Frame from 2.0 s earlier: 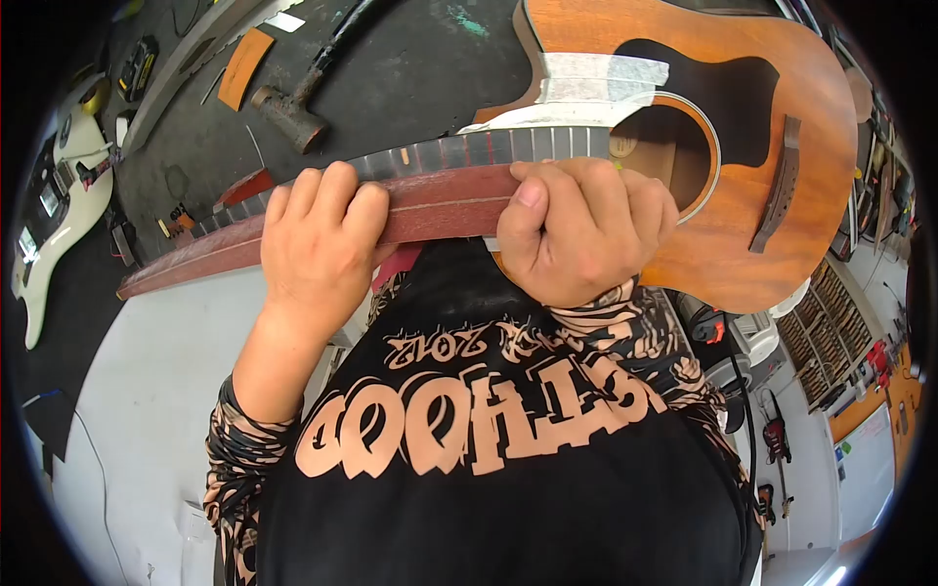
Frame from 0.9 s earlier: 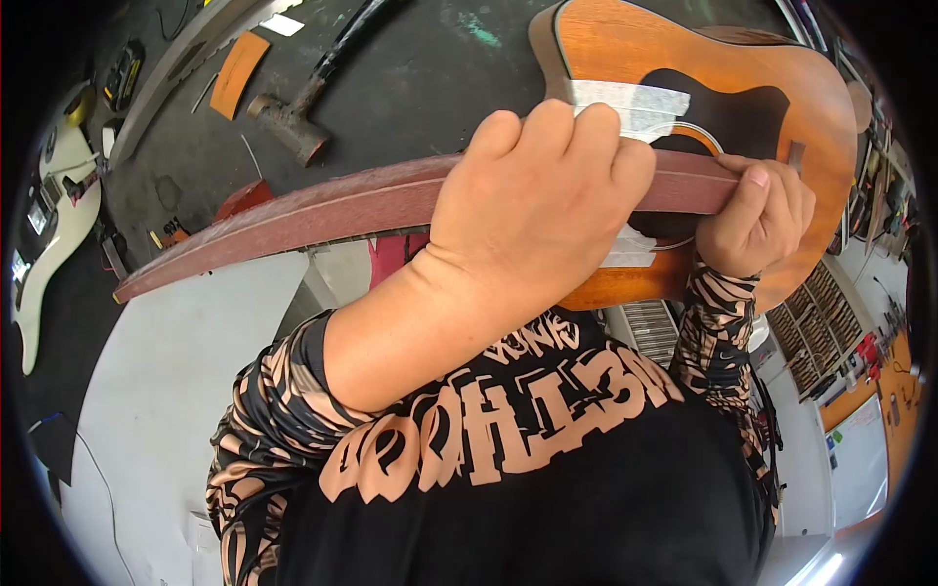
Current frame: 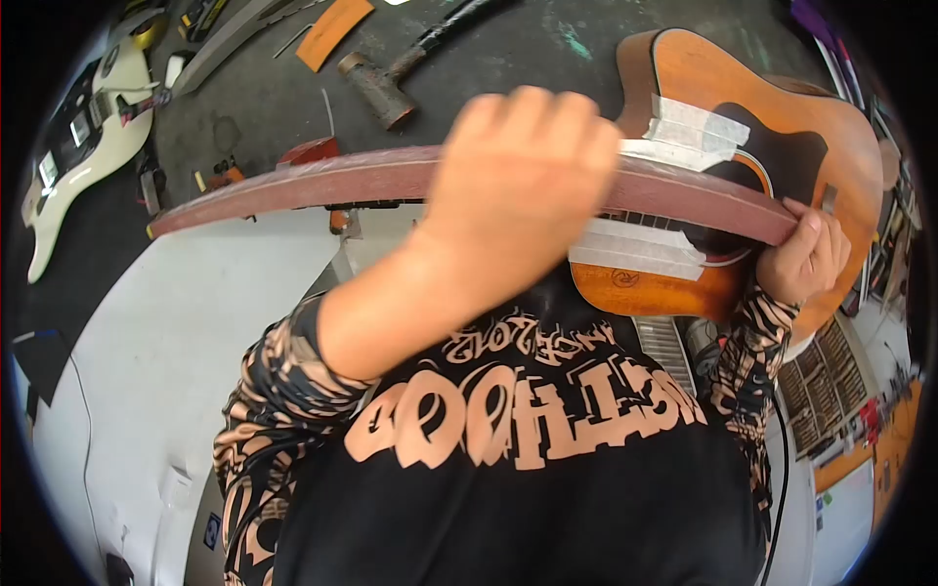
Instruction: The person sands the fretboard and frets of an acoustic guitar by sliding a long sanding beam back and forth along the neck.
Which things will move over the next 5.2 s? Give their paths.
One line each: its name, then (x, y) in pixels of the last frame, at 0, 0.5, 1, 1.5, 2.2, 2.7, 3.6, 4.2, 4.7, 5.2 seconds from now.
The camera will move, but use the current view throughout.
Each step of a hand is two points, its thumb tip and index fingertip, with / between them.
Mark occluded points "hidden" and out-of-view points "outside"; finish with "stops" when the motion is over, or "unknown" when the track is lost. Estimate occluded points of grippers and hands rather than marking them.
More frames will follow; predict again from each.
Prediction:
long reddish sanding beam: (425, 174) (425, 170) (542, 170) (461, 192) (406, 197) (611, 195) (540, 173) (632, 199) (581, 202) (452, 205)
left hand: (578, 189)/(579, 155) (356, 206)/(345, 170) (574, 201)/(592, 166) (395, 210)/(387, 179) (336, 213)/(329, 185) (559, 207)/(585, 176) (480, 192)/(477, 152) (599, 203)/(597, 164) (500, 195)/(486, 164) (389, 206)/(358, 186)
right hand: (811, 208)/(787, 197) (633, 153)/(637, 176) (817, 210)/(797, 204) (669, 185)/(672, 195) (585, 182)/(596, 201) (809, 236)/(794, 227) (754, 188)/(746, 194) (811, 237)/(799, 239) (766, 223)/(759, 231) (639, 193)/(650, 221)

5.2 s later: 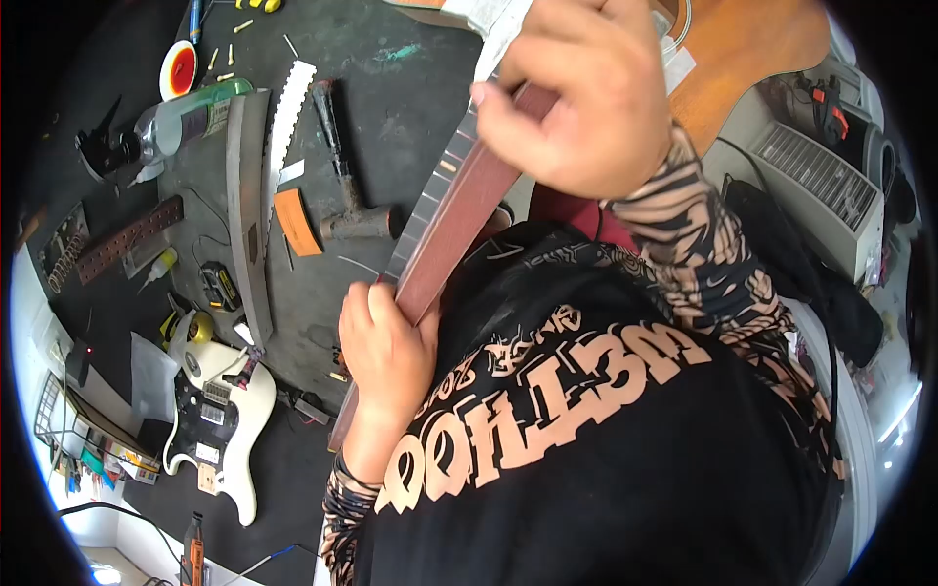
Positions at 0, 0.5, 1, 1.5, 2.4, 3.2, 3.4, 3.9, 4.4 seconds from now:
long reddish sanding beam: (434, 256) (501, 167) (503, 181) (455, 263) (489, 179) (507, 134) (465, 184) (484, 131) (409, 245)
left hand: (433, 288)/(393, 300) (497, 203)/(463, 191) (498, 223)/(468, 206) (432, 313)/(407, 299) (495, 224)/(462, 203) (504, 193)/(471, 157) (472, 237)/(436, 208) (485, 188)/(445, 148) (418, 311)/(384, 294)
right hand: (501, 85)/(537, 88) outside outside (560, 104)/(569, 101) outside outside outside outside (475, 68)/(499, 68)

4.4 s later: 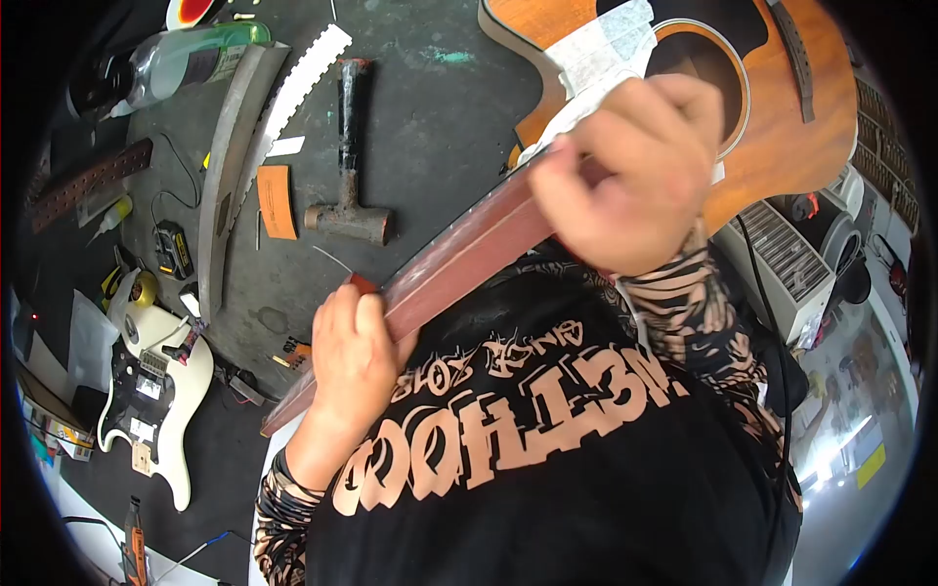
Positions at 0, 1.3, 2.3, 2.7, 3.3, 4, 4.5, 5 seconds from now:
long reddish sanding beam: (432, 278) (431, 279) (533, 215) (447, 293) (507, 260) (510, 264) (556, 233) (454, 311)
left hand: (403, 326)/(378, 309) (408, 300)/(372, 296) (502, 241)/(484, 216) (412, 322)/(390, 312) (486, 285)/(466, 260) (488, 288)/(471, 267) (528, 272)/(521, 252) (427, 341)/(406, 329)
right hand: (570, 141)/(597, 157) (592, 118)/(616, 134) (734, 53)/(746, 71) (585, 162)/(609, 182) (703, 109)/(711, 122) (704, 116)/(710, 130) (739, 91)/(747, 109) (592, 184)/(608, 205)

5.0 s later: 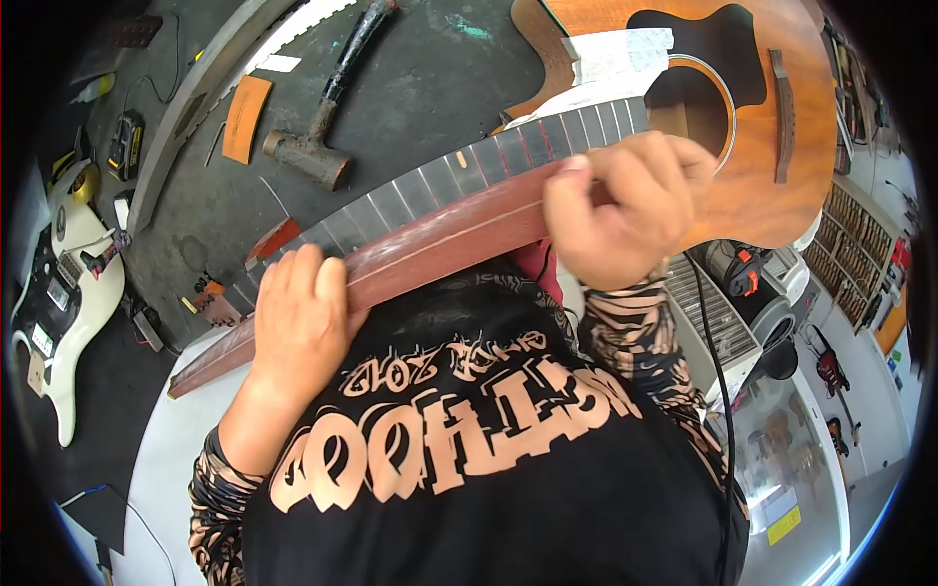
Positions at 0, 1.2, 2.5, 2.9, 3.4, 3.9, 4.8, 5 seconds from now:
long reddish sanding beam: (396, 261) (494, 222) (506, 184) (386, 249) (439, 250) (528, 218) (395, 253) (478, 213)
left hand: (350, 303)/(334, 278) (447, 243)/(437, 222) (480, 195)/(456, 169) (324, 269)/(301, 253) (386, 261)/(362, 241) (478, 242)/(480, 223) (336, 289)/(327, 261) (433, 248)/(436, 210)
right hand: (580, 160)/(591, 182) (700, 129)/(708, 143) (729, 107)/(733, 122) (582, 149)/(603, 172) (647, 168)/(657, 181) (740, 151)/(739, 168) (574, 167)/(588, 183) (694, 135)/(699, 152)

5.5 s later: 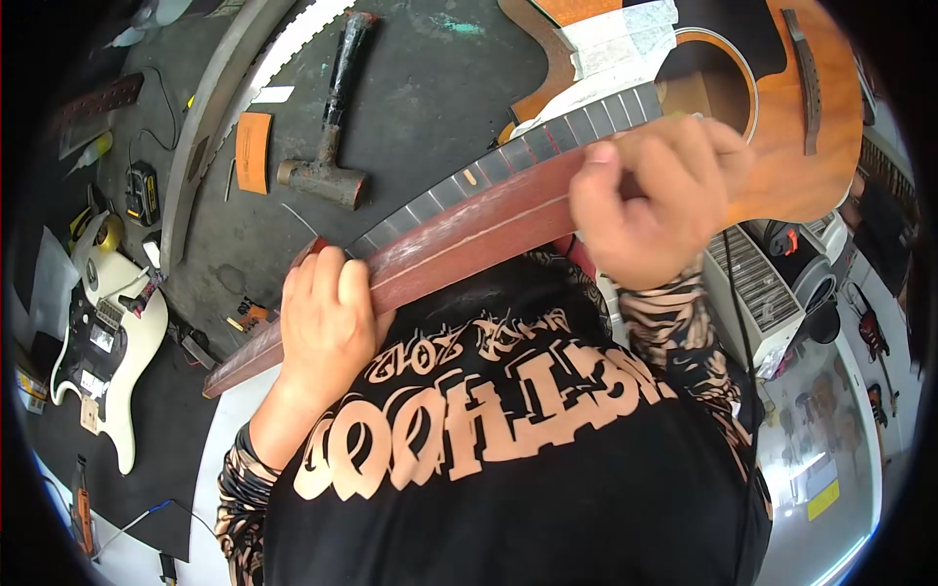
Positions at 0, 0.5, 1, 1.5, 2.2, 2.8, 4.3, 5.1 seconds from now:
long reddish sanding beam: (413, 264) (423, 247) (545, 168) (536, 183) (545, 155) (537, 165) (584, 136) (497, 236)
left hand: (378, 299)/(362, 281) (410, 279)/(395, 245) (533, 205)/(537, 168) (512, 221)/(511, 176) (558, 166)/(556, 144) (530, 195)/(518, 157) (550, 169)/(548, 129) (478, 235)/(433, 219)
right hand: (600, 146)/(614, 154) (640, 101)/(656, 115) (744, 73)/(754, 92) (728, 79)/(738, 97) (751, 61)/(758, 75) (728, 61)/(737, 75) (770, 69)/(774, 88) (749, 100)/(756, 127)

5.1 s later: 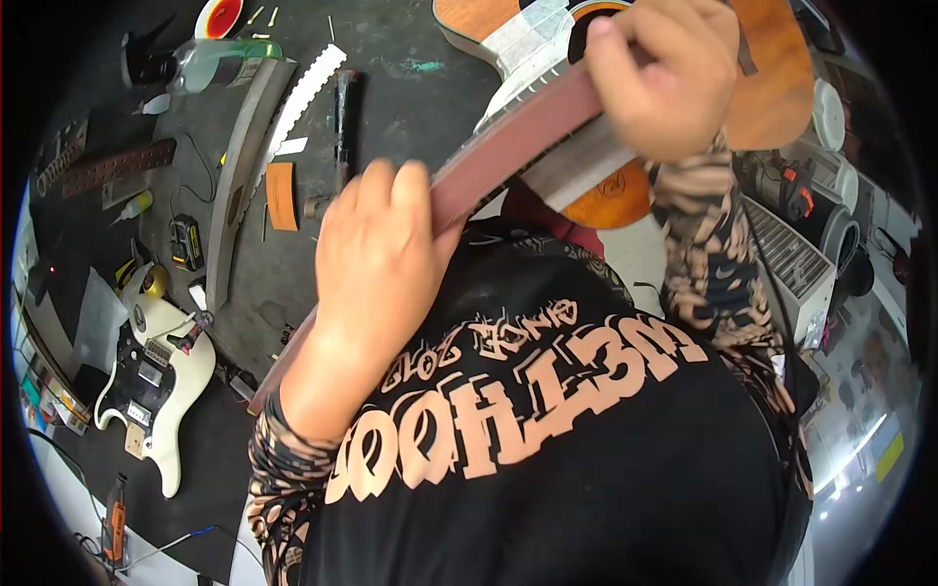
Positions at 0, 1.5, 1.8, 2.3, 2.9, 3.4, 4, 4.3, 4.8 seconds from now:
long reddish sanding beam: (451, 193) (457, 322) (439, 295) (432, 252) (443, 244) (471, 224) (480, 212) (459, 219) (467, 209)
left hand: (454, 212)/(410, 198) (489, 323)/(471, 304) (456, 287)/(451, 289) (443, 246)/(437, 250) (467, 259)/(443, 231) (541, 183)/(533, 168) (490, 241)/(470, 208) (523, 188)/(511, 168) (546, 148)/(542, 135)
right hand: (600, 25)/(620, 43) (641, 155)/(649, 162) (612, 143)/(619, 151) (591, 111)/(600, 116) (567, 122)/(588, 121) (646, 56)/(666, 64) (590, 93)/(607, 100) (632, 47)/(649, 60) (651, 30)/(665, 40)

